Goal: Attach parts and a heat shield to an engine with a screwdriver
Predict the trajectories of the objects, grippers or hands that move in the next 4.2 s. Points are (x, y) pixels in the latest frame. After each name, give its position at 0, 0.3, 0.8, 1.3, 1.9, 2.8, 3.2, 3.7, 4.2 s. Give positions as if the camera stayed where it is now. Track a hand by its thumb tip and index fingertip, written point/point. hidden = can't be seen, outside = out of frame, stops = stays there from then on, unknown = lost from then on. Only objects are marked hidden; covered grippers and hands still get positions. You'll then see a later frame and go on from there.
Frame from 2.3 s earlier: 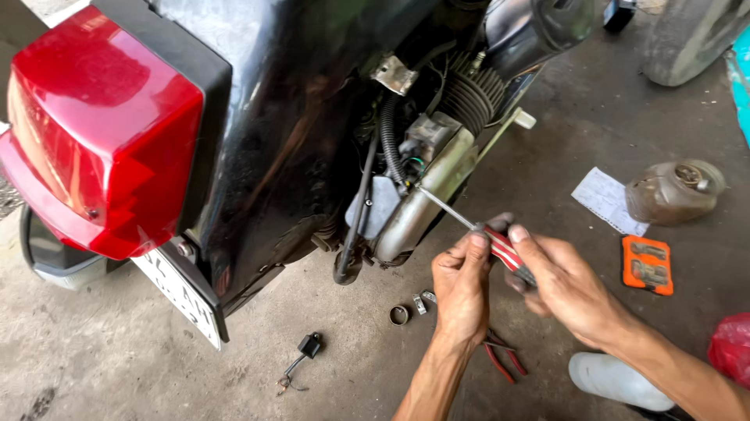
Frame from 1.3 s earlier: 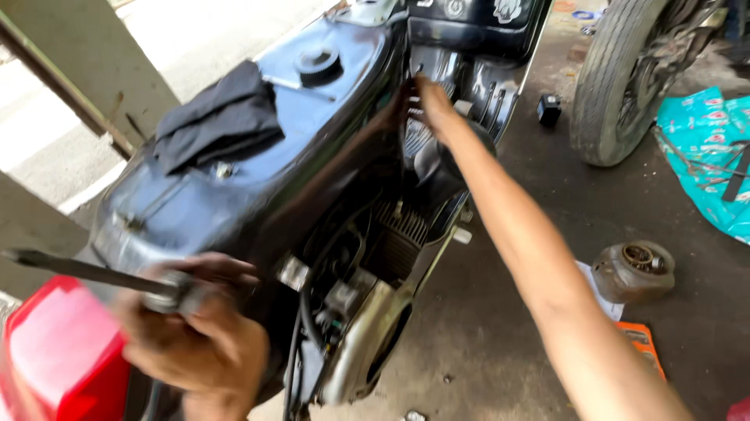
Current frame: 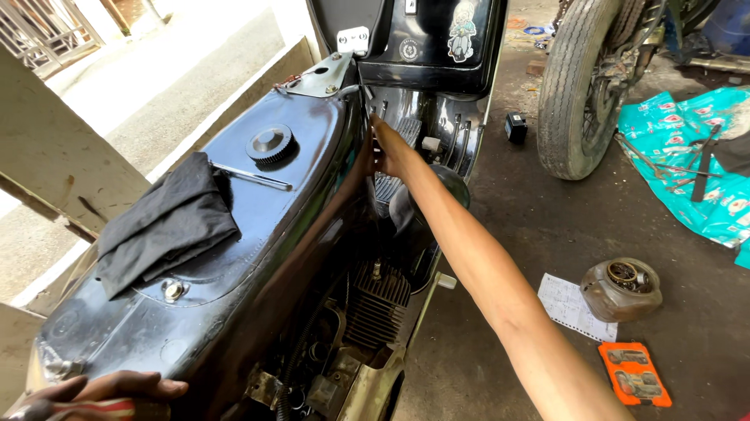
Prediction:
red and black handled screwdriver: (82, 410) (69, 403) (122, 337) (72, 394) outside outside outside outside outside
left hand: (16, 355)/(57, 315) (163, 315)/(159, 285) (144, 355)/(130, 335) (101, 410)/(80, 389) outside outside outside outside outside
right hand: (370, 113)/(361, 131) (368, 119)/(361, 130) (358, 92)/(350, 95) unknown

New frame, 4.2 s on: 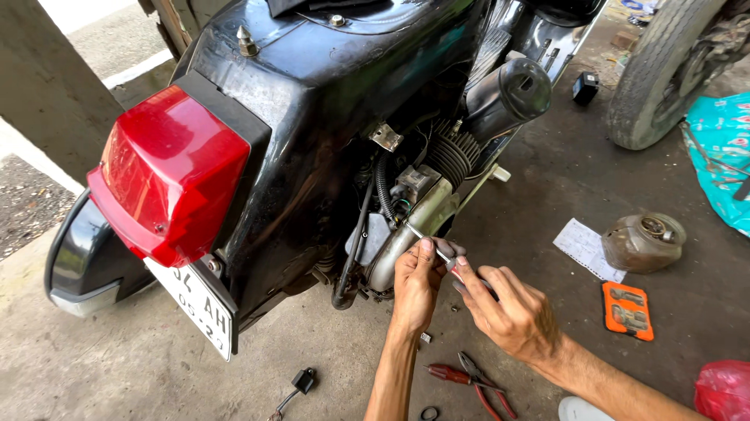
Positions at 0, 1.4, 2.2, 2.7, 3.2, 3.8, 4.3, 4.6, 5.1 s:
red and black handled screwdriver: (449, 260) (463, 250) (470, 253) (456, 249) (468, 253) (468, 261) (454, 253) (468, 254) (452, 244)
left hand: (427, 240)/(452, 254) (403, 231)/(362, 196) (413, 239)/(366, 209) (412, 252)/(357, 211) stops
right hand: (465, 282)/(460, 260) (466, 269)/(456, 242) (487, 261)/(463, 253) (460, 266)/(449, 236) (477, 269)/(469, 249) (485, 259)/(463, 255) (456, 265)/(445, 240) (470, 269)/(452, 250) (461, 263)/(443, 238)

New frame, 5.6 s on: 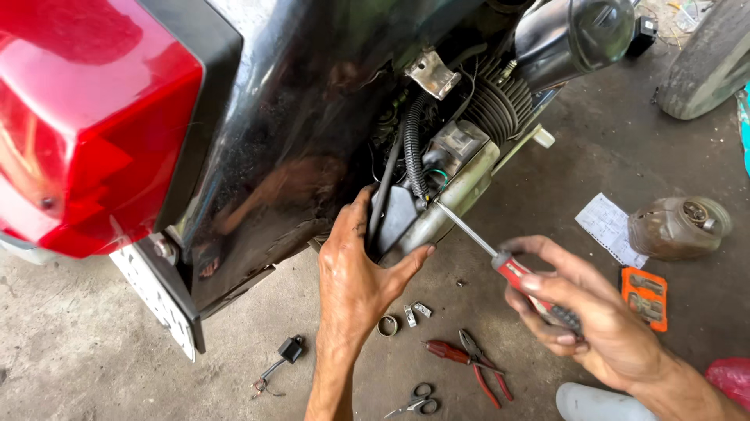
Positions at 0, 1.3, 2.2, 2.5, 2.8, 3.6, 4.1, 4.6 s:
red and black handled screwdriver: (506, 264) (514, 293) (501, 295) (512, 324) (537, 390) stops
pair of small metal clamp brackets: (416, 313) (416, 313) (416, 313) (416, 313) (416, 313) (416, 313) (416, 313) (365, 304)
left hand: (429, 248)/(364, 188) (437, 272)/(364, 204) (395, 316)/(377, 306) (369, 331)/(363, 328) (392, 337)/(384, 331) (368, 343)/(363, 337) (410, 313)/(408, 306) (367, 315)/(358, 300)
right hand: (521, 279)/(495, 259) (509, 307)/(485, 269) (505, 298)/(494, 278) (450, 284)/(448, 266) (426, 294)/(431, 272) (420, 276)/(435, 288) (423, 284)/(435, 288) (427, 294)/(425, 272)

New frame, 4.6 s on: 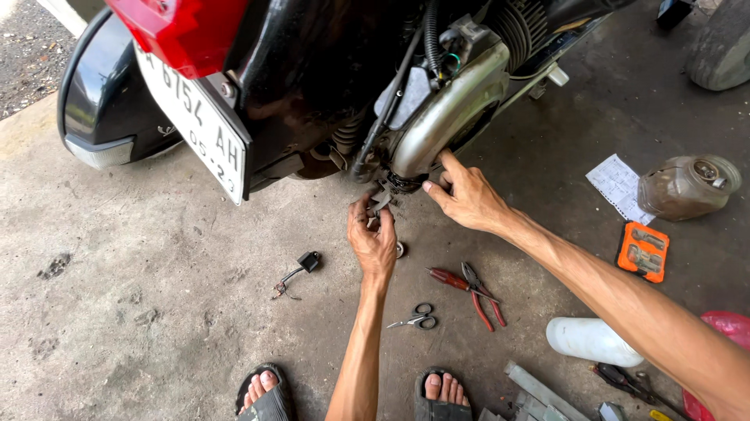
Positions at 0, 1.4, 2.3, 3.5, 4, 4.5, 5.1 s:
pair of small metal clamp brackets: (379, 203) (382, 191) (372, 191) (378, 187) (387, 187) (384, 186) (380, 190)
left hand: (380, 207)/(374, 196) (383, 178)/(383, 183) (381, 179)/(381, 171) (384, 178)/(380, 172) (393, 187)/(384, 173) (394, 181)/(383, 168) (386, 190)/(381, 178)
right hand: (433, 186)/(434, 168) (423, 179)/(432, 169) (424, 180)/(434, 175) (422, 171)/(440, 182) (423, 168)/(436, 172) (416, 156)/(422, 163) (416, 154)/(422, 165)

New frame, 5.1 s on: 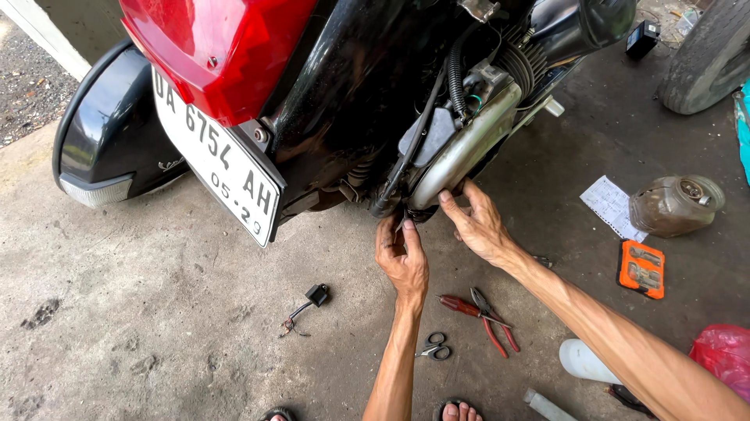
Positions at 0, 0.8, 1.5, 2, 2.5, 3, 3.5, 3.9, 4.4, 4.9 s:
pair of small metal clamp brackets: (401, 222) (393, 218) (399, 212) (408, 210) (413, 215) (411, 212) (424, 215) stops
left hand: (408, 222)/(401, 210) (402, 209)/(392, 199) (409, 200)/(399, 192) (419, 205)/(407, 198) (425, 212)/(404, 199) (422, 212)/(403, 199) (448, 219)/(401, 200) (438, 220)/(401, 201) (439, 213)/(402, 192) (437, 213)/(406, 192)
right hand: (441, 188)/(443, 197) (438, 188)/(441, 195) (440, 196)/(443, 195) (441, 214)/(452, 192) (435, 220)/(453, 193) (438, 204)/(435, 197) (435, 205)/(444, 193) (433, 214)/(446, 197) (437, 209)/(437, 196) (439, 200)/(436, 196)

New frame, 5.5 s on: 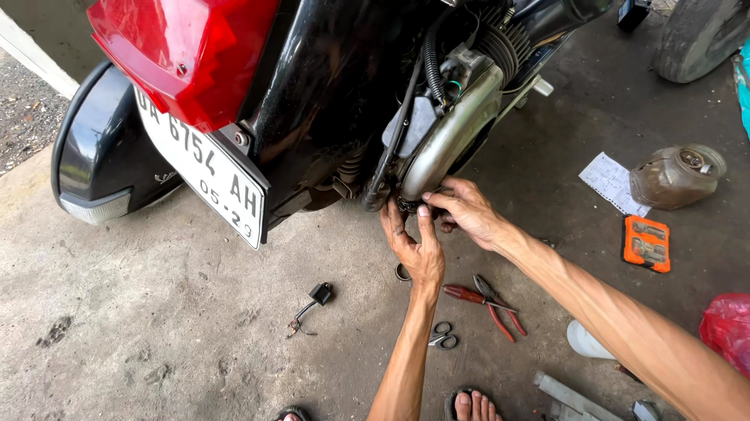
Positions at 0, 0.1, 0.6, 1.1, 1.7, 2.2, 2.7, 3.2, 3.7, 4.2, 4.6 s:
pair of small metal clamp brackets: (410, 207) (411, 208) (409, 208) (403, 209) (382, 212) (382, 213) hidden hidden hidden hidden hidden
left hand: (422, 208)/(391, 190) (423, 208)/(393, 189) (425, 211)/(393, 189) (420, 213)/(392, 191) (392, 202)/(383, 194) (391, 199)/(383, 192) (391, 197)/(382, 191) (394, 196)/(385, 191) stops
right hand: (426, 197)/(421, 185) (426, 197)/(422, 186) (434, 198)/(432, 191) (407, 189)/(404, 187) (393, 187)/(402, 189) (390, 185)/(400, 189) (392, 185)/(398, 185) (420, 190)/(414, 175) (433, 211)/(433, 183) (431, 202)/(429, 193) (430, 199)/(439, 172)

